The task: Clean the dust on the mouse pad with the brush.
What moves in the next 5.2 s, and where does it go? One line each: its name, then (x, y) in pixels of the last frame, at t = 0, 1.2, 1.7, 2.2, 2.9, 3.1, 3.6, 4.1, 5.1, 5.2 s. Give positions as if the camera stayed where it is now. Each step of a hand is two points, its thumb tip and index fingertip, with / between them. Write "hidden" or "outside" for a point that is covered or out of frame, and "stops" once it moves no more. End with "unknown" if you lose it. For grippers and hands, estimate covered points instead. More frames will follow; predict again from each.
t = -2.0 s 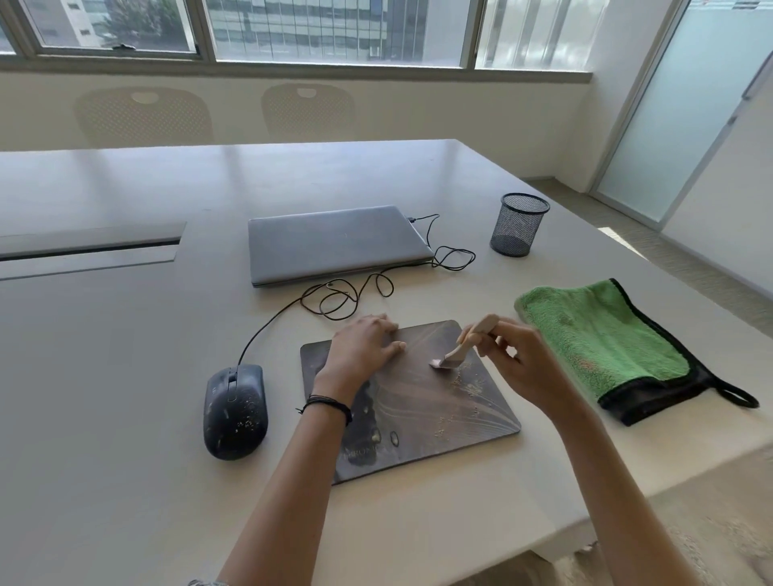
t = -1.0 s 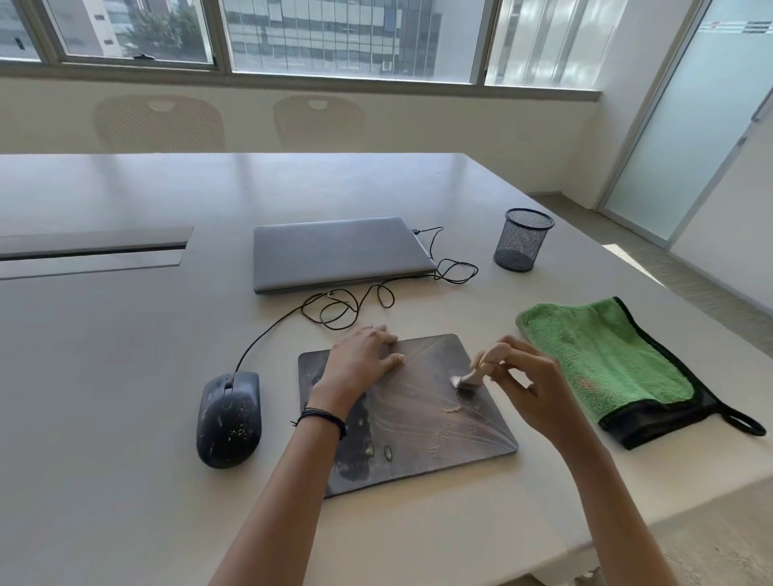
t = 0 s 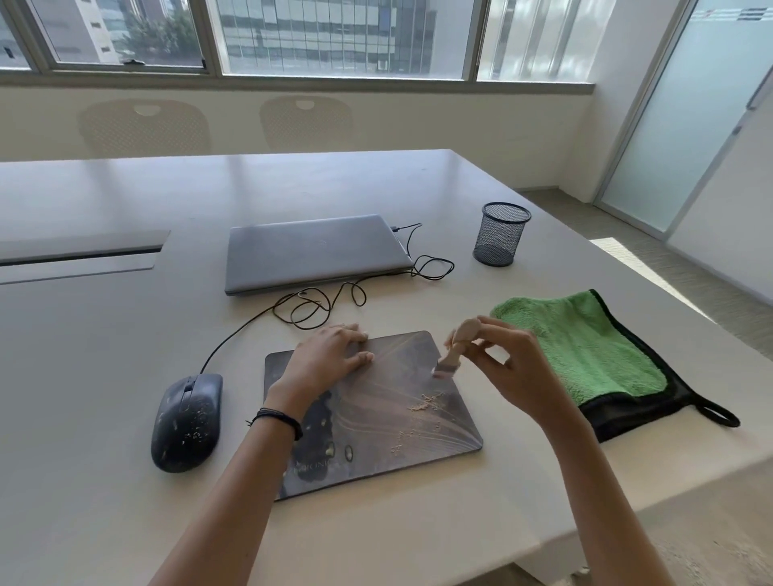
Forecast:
small wooden-handled brush: (457, 349) (465, 353) (481, 392) (467, 369) (489, 368) (483, 384) (493, 388) (498, 392) (485, 414) (491, 414)
right hand: (453, 342)/(443, 343) (467, 347)/(464, 350) (477, 387)/(475, 390) (459, 364)/(459, 369) (485, 361)/(486, 375) (480, 376)/(476, 392) (485, 378)/(483, 394) (489, 385)/(490, 400) (475, 408)/(473, 422) (482, 404)/(477, 420)

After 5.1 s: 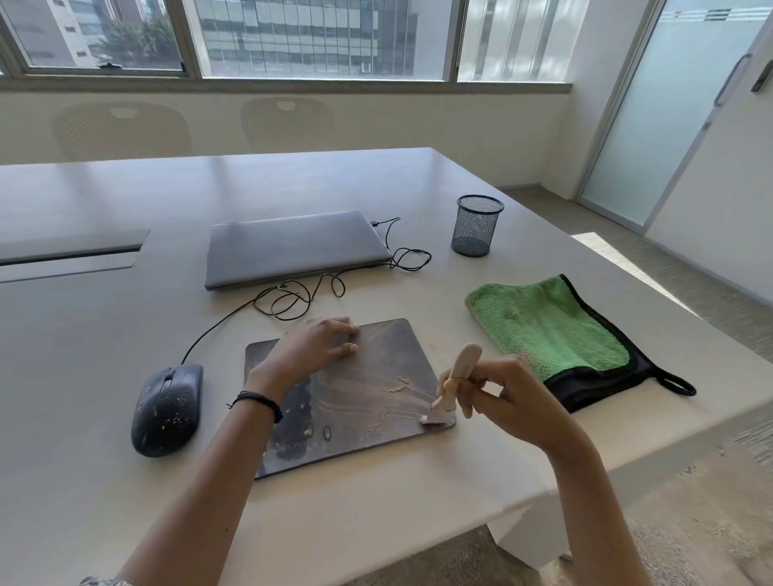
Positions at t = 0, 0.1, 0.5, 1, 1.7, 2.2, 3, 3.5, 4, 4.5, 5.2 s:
small wooden-handled brush: (452, 387) (455, 385) (450, 381) (430, 350) (435, 391) (427, 360) (418, 393) (419, 383) (416, 384) (390, 410) (403, 406)
right hand: (442, 381)/(441, 395) (447, 376)/(443, 391) (446, 377)/(440, 389) (431, 349)/(426, 355) (432, 386)/(427, 401) (428, 363)/(420, 369) (418, 389)/(415, 401) (417, 382)/(412, 395) (412, 382)/(411, 395) (386, 407)/(377, 416) (399, 403)/(395, 415)

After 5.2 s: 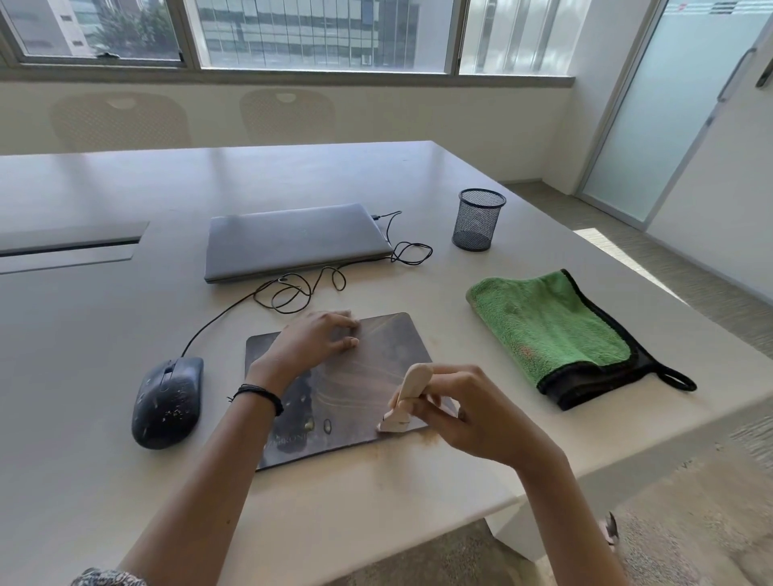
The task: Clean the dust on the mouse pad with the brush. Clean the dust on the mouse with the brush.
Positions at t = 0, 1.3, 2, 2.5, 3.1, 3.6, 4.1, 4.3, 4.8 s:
small wooden-handled brush: (405, 400) (374, 401) (413, 377) (454, 350) (462, 351) (408, 377) (345, 360) (303, 340) (208, 323)
left hand: (359, 338)/(359, 320) (359, 339)/(359, 319) (359, 338)/(360, 317) (359, 339)/(361, 318) (359, 337)/(360, 319) (359, 336)/(360, 317) (295, 314)/(302, 290) (224, 330)/(235, 288) (152, 452)/(139, 352)
right hand: (400, 396)/(397, 408) (371, 393)/(374, 407) (411, 369)/(406, 380) (453, 350)/(442, 357) (462, 348)/(450, 358) (405, 374)/(405, 387) (335, 357)/(344, 360) (296, 336)/(299, 338) (201, 326)/(200, 325)

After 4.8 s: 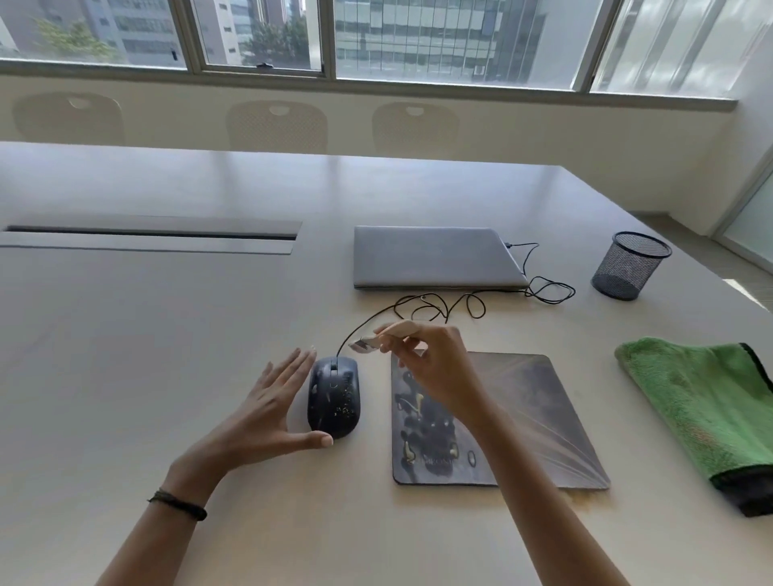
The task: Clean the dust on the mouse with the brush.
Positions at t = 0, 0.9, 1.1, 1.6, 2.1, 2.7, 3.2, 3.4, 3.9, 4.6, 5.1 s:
small wooden-handled brush: (384, 337) (368, 345) (368, 360) (374, 361) (379, 360) (369, 361) (363, 369) (363, 350) (361, 339) stops
right hand: (380, 339)/(376, 337) (359, 350)/(354, 352) (367, 364)/(357, 363) (375, 365)/(364, 365) (384, 356)/(374, 360) (369, 364)/(359, 367) (359, 370)/(349, 371) (361, 355)/(351, 355) (362, 329)/(361, 344) stops

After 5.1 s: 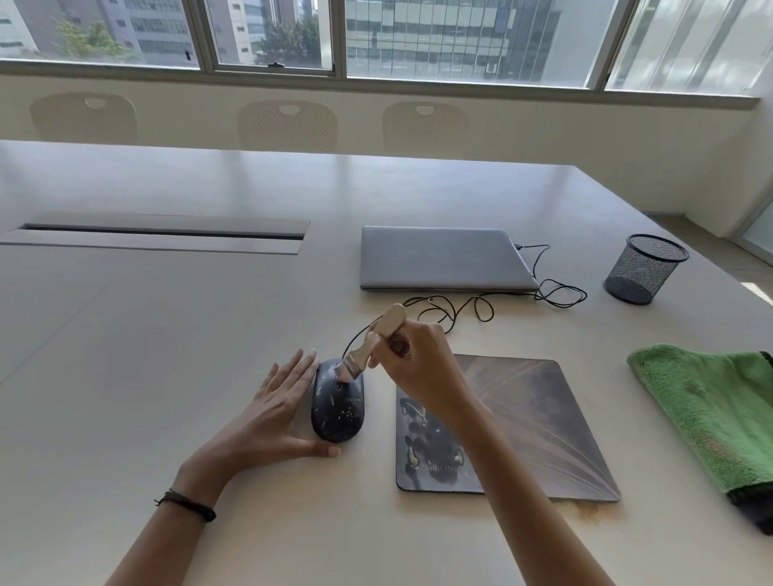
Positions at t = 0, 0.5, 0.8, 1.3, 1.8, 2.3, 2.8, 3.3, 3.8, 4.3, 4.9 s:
small wooden-handled brush: (370, 344) (370, 356) (372, 367) (389, 387) (375, 412) (362, 423) (367, 423) (385, 414) (381, 405) (387, 405) (489, 381)
left hand: (343, 452)/(323, 347) (344, 452)/(322, 346) (343, 453)/(321, 346) (342, 452)/(321, 346) (343, 453)/(323, 347) (341, 455)/(322, 347) (340, 457)/(320, 347) (339, 452)/(320, 348) (338, 452)/(320, 349) (336, 452)/(319, 350) (354, 386)/(355, 346)
right hand: (371, 333)/(372, 350) (371, 343)/(364, 356) (374, 369)/(369, 377) (393, 388)/(381, 388) (379, 408)/(364, 416) (361, 423)/(350, 425) (368, 423)/(356, 430) (386, 409)/(377, 413) (388, 402)/(376, 408) (391, 405)/(378, 406) (495, 380)/(484, 374)

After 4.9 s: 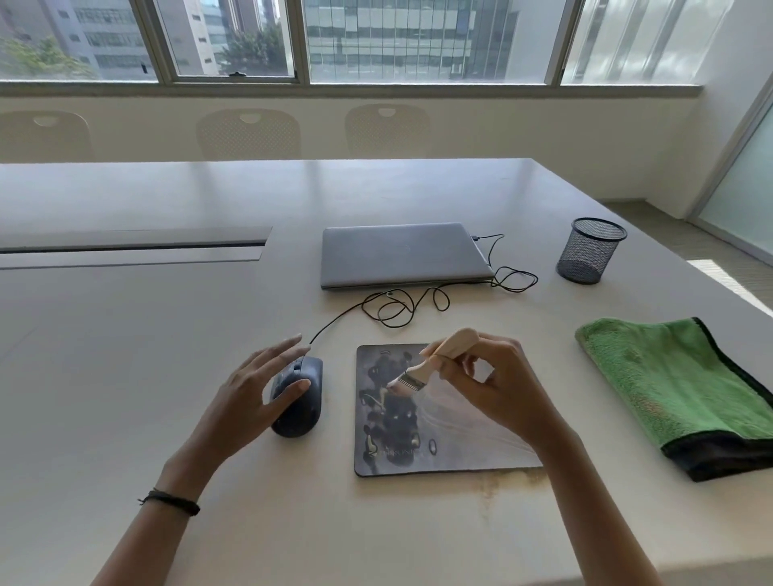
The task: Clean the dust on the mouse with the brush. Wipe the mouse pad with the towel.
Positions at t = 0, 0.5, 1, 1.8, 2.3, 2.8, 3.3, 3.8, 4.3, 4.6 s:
small wooden-handled brush: (432, 362) (528, 319) (641, 298) (657, 214) (627, 221) (588, 241) stops
green towel with black trim: (681, 389) (681, 389) (681, 389) (681, 389) (681, 389) (681, 389) (681, 389) (691, 386) (667, 366) (630, 359)
left hand: (307, 380)/(312, 343) (438, 356)/(438, 335) (531, 338)/(528, 320) (541, 334)/(525, 337) (543, 340)/(527, 335) (544, 330)/(526, 338) (548, 331)/(530, 338) (556, 337)/(550, 333) (615, 363)/(592, 340) (616, 331)/(582, 317)
right hand: (435, 360)/(424, 355) (533, 310)/(525, 313) (656, 289)/(643, 296) (670, 202)/(654, 212) (637, 209)/(628, 221) (655, 252)/(643, 253) (619, 356)/(630, 352) (639, 366)/(641, 363) (680, 344)/(675, 346) (671, 340)/(652, 330)

